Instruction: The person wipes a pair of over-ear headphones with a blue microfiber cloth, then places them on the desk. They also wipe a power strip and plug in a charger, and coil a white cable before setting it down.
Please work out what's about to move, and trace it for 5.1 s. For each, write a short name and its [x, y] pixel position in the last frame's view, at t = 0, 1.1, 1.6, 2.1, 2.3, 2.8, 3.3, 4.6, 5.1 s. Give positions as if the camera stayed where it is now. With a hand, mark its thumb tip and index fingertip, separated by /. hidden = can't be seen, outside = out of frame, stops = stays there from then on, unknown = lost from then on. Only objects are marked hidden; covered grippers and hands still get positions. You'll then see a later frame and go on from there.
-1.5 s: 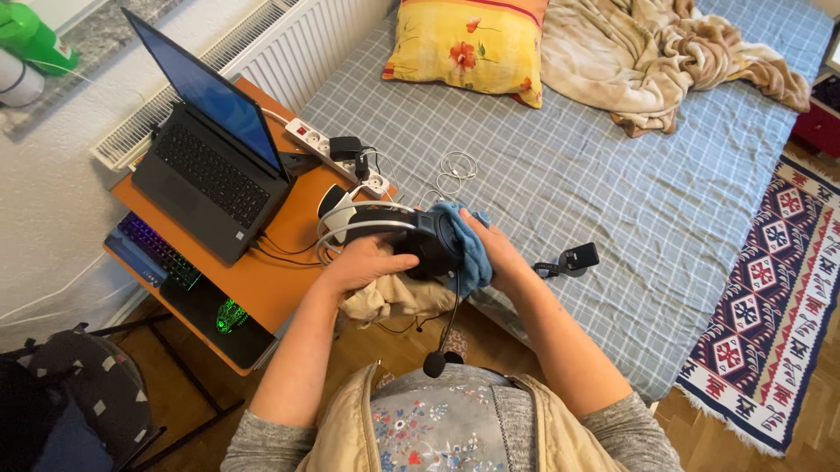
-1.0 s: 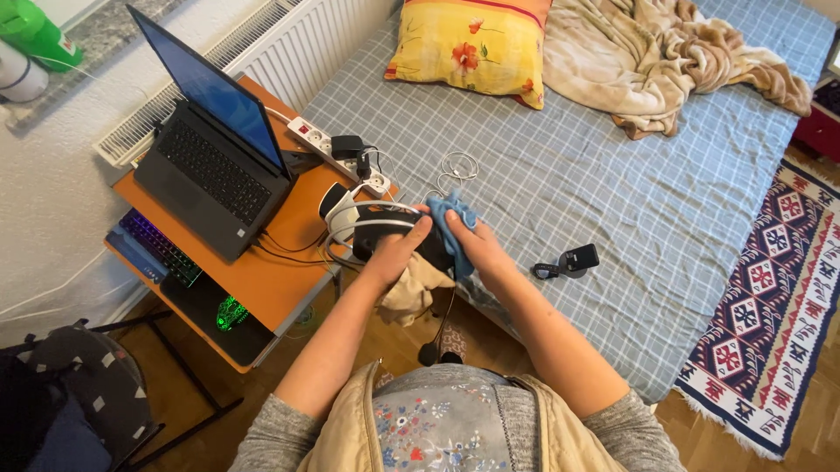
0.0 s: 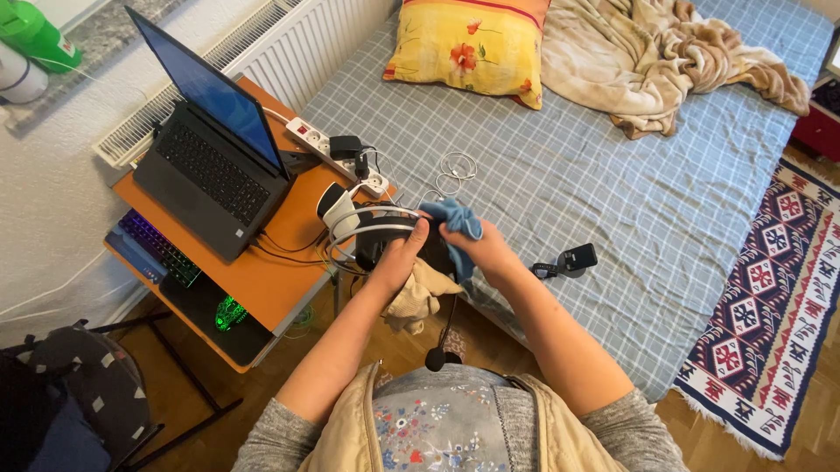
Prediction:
black over-ear headphones: [391, 239] [403, 234] [416, 237] [416, 247] [420, 253] [402, 235] [389, 229] [389, 227] [383, 212]
blue microfiber cloth: [455, 231] [452, 264] [506, 242] [458, 233] [474, 229] [452, 235] [434, 225] [428, 261] [462, 263]
beige cloth: [420, 296] [394, 291] [393, 289] [404, 302] [398, 307] [407, 304] [401, 305] [396, 301] [370, 272]
left hand: [431, 221]/[419, 213] [396, 194]/[433, 210] [402, 205]/[427, 205] [425, 238]/[439, 238] [422, 248]/[450, 235] [421, 236]/[432, 250] [404, 223]/[434, 257] [412, 219]/[430, 234] [354, 187]/[380, 178]
right hand: [428, 232]/[438, 230] [449, 311]/[448, 285] [496, 262]/[493, 257] [451, 222]/[458, 222] [472, 209]/[467, 219] [433, 242]/[452, 224] [398, 250]/[418, 226] [418, 277]/[426, 255] [460, 258]/[468, 253]

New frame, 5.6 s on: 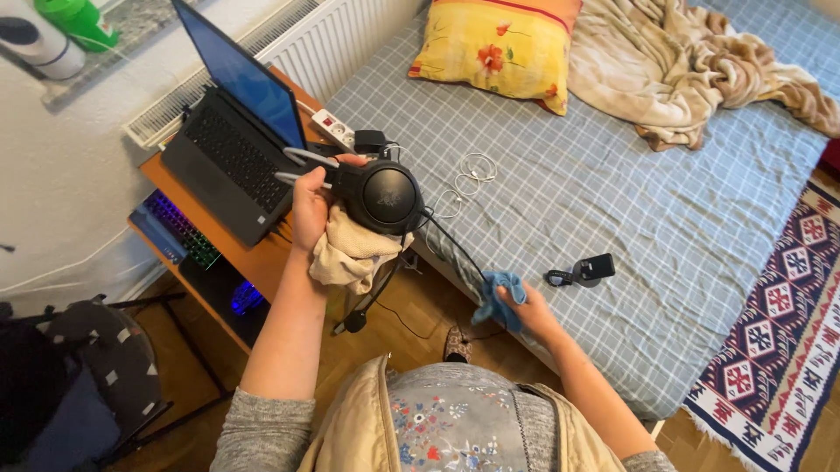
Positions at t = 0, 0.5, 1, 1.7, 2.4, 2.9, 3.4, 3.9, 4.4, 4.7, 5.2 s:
black over-ear headphones: [365, 190] [421, 221] [477, 251] [477, 221] [421, 199] [382, 182] [381, 195] [376, 198] stops
blue microfiber cloth: [499, 299] [540, 235] [526, 246] [546, 228] [491, 208] [443, 195] [421, 210] [406, 214] stops
beige cloth: [354, 252] [401, 292] [444, 312] [345, 288] [335, 266] [270, 216] [295, 219] stops
black headphone cable: [457, 249] hidden hidden hidden hidden [404, 299] stops
left hand: [320, 165]/[364, 155] [450, 225]/[457, 235] [514, 290]/[472, 299] [389, 237]/[372, 247] [392, 213]/[347, 201] [325, 184]/[303, 164] [333, 192]/[323, 177] [341, 194]/[325, 185] stops
right hand: [497, 291]/[503, 291] [558, 197]/[518, 224] [450, 237]/[483, 187] [517, 209]/[518, 181] [461, 187]/[457, 154] [402, 173]/[391, 129] [382, 189]/[384, 154] [361, 195]/[367, 159] [356, 196]/[362, 160] stops

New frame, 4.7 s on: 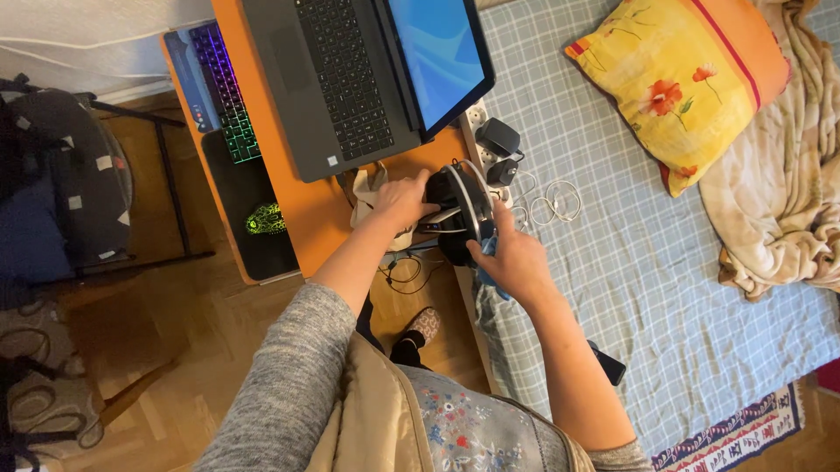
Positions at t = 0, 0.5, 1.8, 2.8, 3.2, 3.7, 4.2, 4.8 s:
blue microfiber cloth: [488, 266] [487, 265] [487, 265] [544, 316] [550, 313] [537, 301] stops
beige cloth: [374, 203] [374, 204] [355, 253] [394, 349] [417, 357] [416, 359] [375, 376] [379, 374]
black headphone cable: [407, 271] [407, 271] [407, 271] [407, 271] [407, 271] [407, 271] [405, 271] [410, 289]
left hand: [443, 208]/[426, 179] [441, 208]/[424, 180] [401, 198]/[392, 187] [412, 294]/[405, 288] [436, 304]/[429, 300] [437, 312]/[433, 313] [406, 335]/[402, 333] [419, 353]/[427, 342]
right hand: [467, 247]/[495, 205] [464, 243]/[491, 200] [468, 249]/[499, 208] [546, 311]/[554, 305] [560, 306]/[565, 300] [456, 293]/[464, 268] [416, 308]/[416, 296] [397, 344]/[401, 325]

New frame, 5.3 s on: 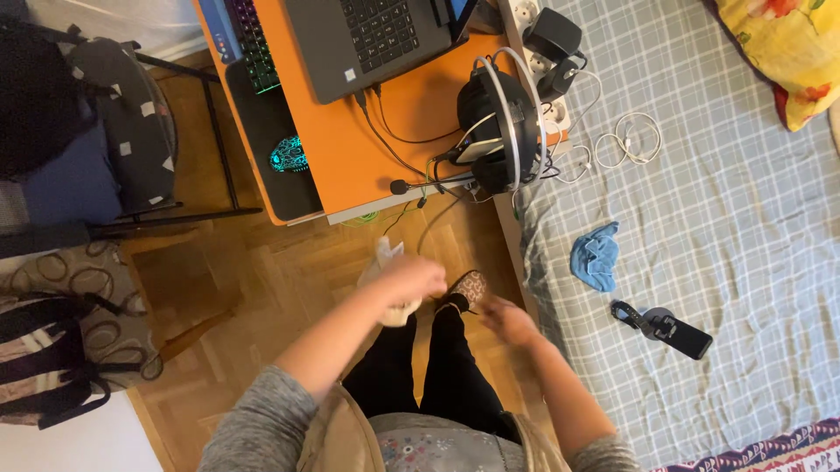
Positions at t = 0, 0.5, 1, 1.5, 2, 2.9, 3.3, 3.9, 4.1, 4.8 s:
beige cloth: [392, 295] [407, 302] [399, 319] [369, 281] [410, 324] [390, 302] [404, 321] [359, 299] [368, 300] [379, 322]
black headphone cable: [430, 243] [447, 223] [445, 248] [420, 230] [440, 242] [434, 244] [435, 246] [416, 249] [422, 246] [429, 260]
left hand: [446, 296]/[435, 294] [444, 251]/[449, 257] [458, 293]/[442, 308] [384, 210]/[383, 232] [454, 269]/[458, 283] [422, 244]/[426, 267] [449, 271]/[437, 297] [370, 227]/[367, 255] [381, 235]/[386, 259] [422, 276]/[423, 271]
right hand: [476, 319]/[477, 306] [476, 323]/[483, 316] [469, 288]/[489, 284] [519, 293]/[517, 303] [445, 285]/[461, 277] [483, 305]/[493, 303] [445, 282]/[461, 268] [501, 278]/[508, 270] [498, 292]/[502, 291] [413, 259]/[426, 247]

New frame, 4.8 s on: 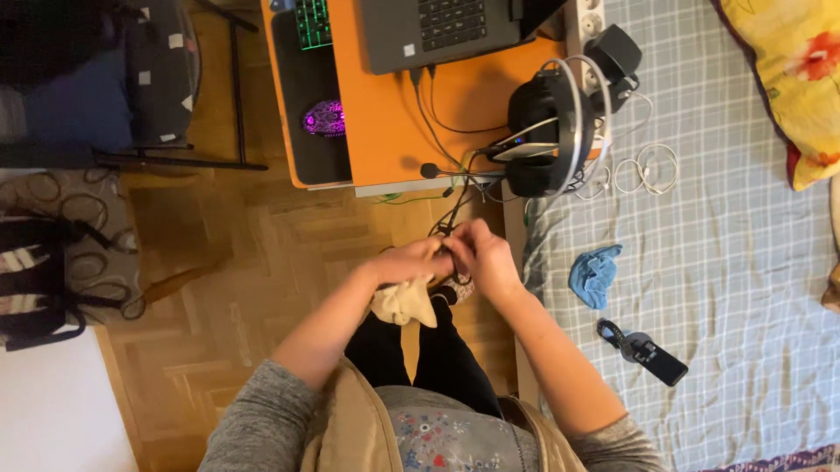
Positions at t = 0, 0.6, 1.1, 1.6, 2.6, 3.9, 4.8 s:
beige cloth: [404, 300] [389, 292] [391, 262] [387, 252] [431, 234] [364, 256] [357, 253]
black headphone cable: [450, 249] [429, 252] [420, 230] [410, 210] [439, 199] [458, 186] [458, 186]
left hand: [457, 263]/[453, 258] [427, 271]/[430, 267] [411, 225]/[413, 220] [405, 207]/[401, 213] [422, 208]/[427, 210] [356, 216]/[362, 214] [357, 193]/[367, 198]
right hand: [444, 245]/[459, 236] [420, 268]/[420, 231] [420, 214]/[424, 215] [431, 184]/[434, 187] [446, 208]/[452, 207] [411, 181]/[415, 174] [453, 249]/[451, 241]

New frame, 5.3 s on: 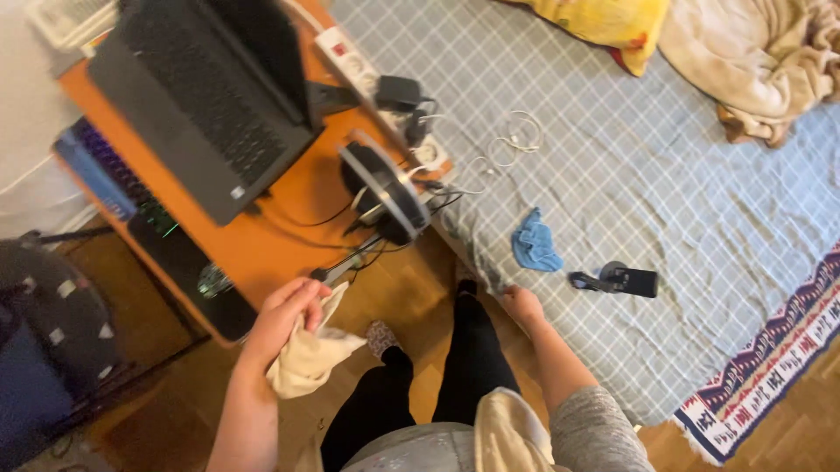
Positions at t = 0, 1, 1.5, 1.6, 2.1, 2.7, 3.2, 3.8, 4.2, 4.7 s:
blue microfiber cloth: [535, 244] [529, 232] [499, 85] [482, 63] [373, 90] [367, 81] [368, 71] [321, 27] [319, 28] outside
beige cloth: [310, 357] [387, 309] [359, 288] [351, 290] [303, 273] [323, 106] [360, 72] [339, 139] stops
left hand: [318, 286]/[333, 294] [377, 243]/[386, 257] [342, 205]/[355, 217] [335, 204]/[348, 216] [290, 178]/[308, 189] [352, 15]/[362, 37] outside/[385, 3] [411, 94]/[414, 101] [398, 108]/[402, 96] [402, 106]/[398, 98]
right hand: [504, 296]/[503, 291] [520, 221]/[531, 226] [512, 56]/[512, 65] [499, 30]/[497, 43] [378, 117]/[382, 68] [370, 106]/[371, 72] [368, 82]/[387, 80] [321, 41]/[319, 15] [315, 35]/[319, 21] outside

